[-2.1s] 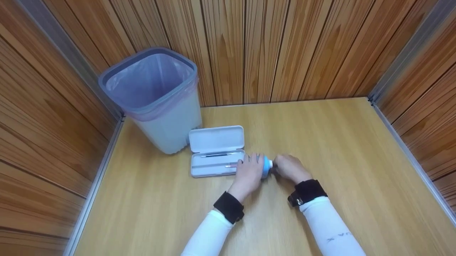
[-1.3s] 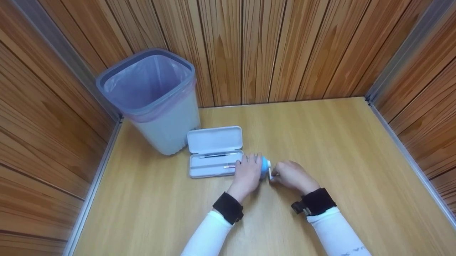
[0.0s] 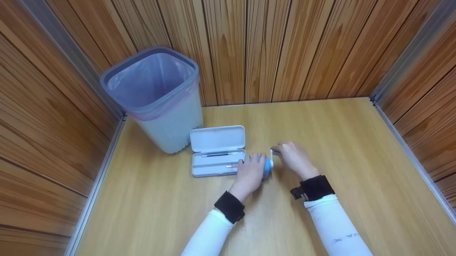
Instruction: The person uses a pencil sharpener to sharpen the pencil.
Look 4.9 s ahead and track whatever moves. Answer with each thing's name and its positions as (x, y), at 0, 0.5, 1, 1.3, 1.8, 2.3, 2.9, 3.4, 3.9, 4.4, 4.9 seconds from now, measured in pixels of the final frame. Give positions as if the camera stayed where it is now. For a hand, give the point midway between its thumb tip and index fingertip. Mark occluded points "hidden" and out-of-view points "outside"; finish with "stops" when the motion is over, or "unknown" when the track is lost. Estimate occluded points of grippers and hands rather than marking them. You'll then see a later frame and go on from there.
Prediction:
light pink pencil: (232, 166) (232, 166) (232, 166) (232, 166) (232, 166) (232, 166) (232, 166) (232, 166) (232, 166) (244, 165) (244, 165)
left hand: (266, 163) (266, 162) (266, 163) (266, 163) (266, 163) (266, 163) (265, 164) (267, 165) (268, 162) (248, 163) (249, 166)
right hand: (276, 152) (276, 152) (275, 152) (275, 152) (276, 162) (278, 170) (277, 176) (277, 174) (276, 169) (256, 159) (250, 166)

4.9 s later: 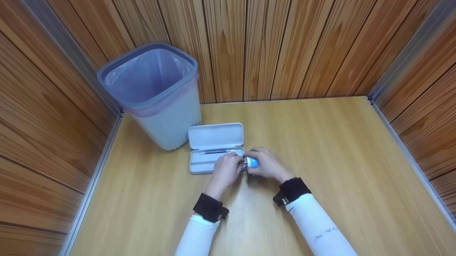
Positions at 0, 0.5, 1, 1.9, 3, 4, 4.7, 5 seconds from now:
light pink pencil: (242, 163) (243, 162) (242, 163) (242, 163) (240, 165) hidden (218, 155) (221, 158)

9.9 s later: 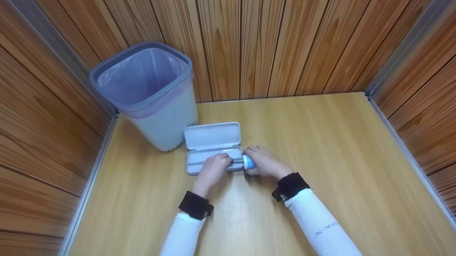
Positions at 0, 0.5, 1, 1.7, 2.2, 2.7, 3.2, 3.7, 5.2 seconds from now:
blue hand-crank pencil sharpener: (250, 162) (250, 162) (250, 162) (250, 163) (250, 162) (250, 163) (255, 164) (256, 164) (261, 163)
left hand: (235, 163) (239, 163) (239, 163) (241, 162) (240, 163) (242, 162) (241, 162) (255, 160) (262, 157)
right hand: (248, 164) (248, 164) (248, 164) (248, 164) (248, 164) (247, 164) (264, 156) (279, 167) (275, 171)

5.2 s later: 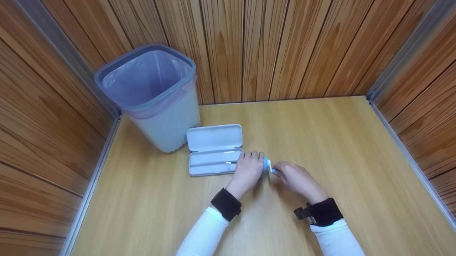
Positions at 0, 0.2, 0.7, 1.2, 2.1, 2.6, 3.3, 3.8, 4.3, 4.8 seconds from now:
right hand: (276, 173) (276, 170) (277, 165) (276, 157) (274, 149) (273, 153) (274, 169) (273, 177) stops

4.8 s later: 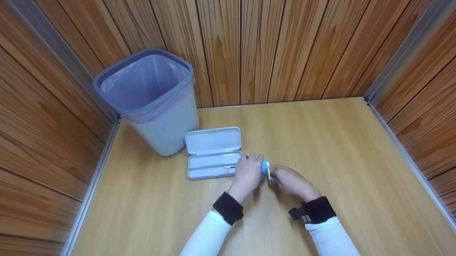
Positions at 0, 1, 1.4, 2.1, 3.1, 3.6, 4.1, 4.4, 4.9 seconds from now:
right hand: (274, 181) (275, 164) (275, 159) (273, 152) (271, 157) (274, 164) (275, 170) (274, 173) (273, 176)

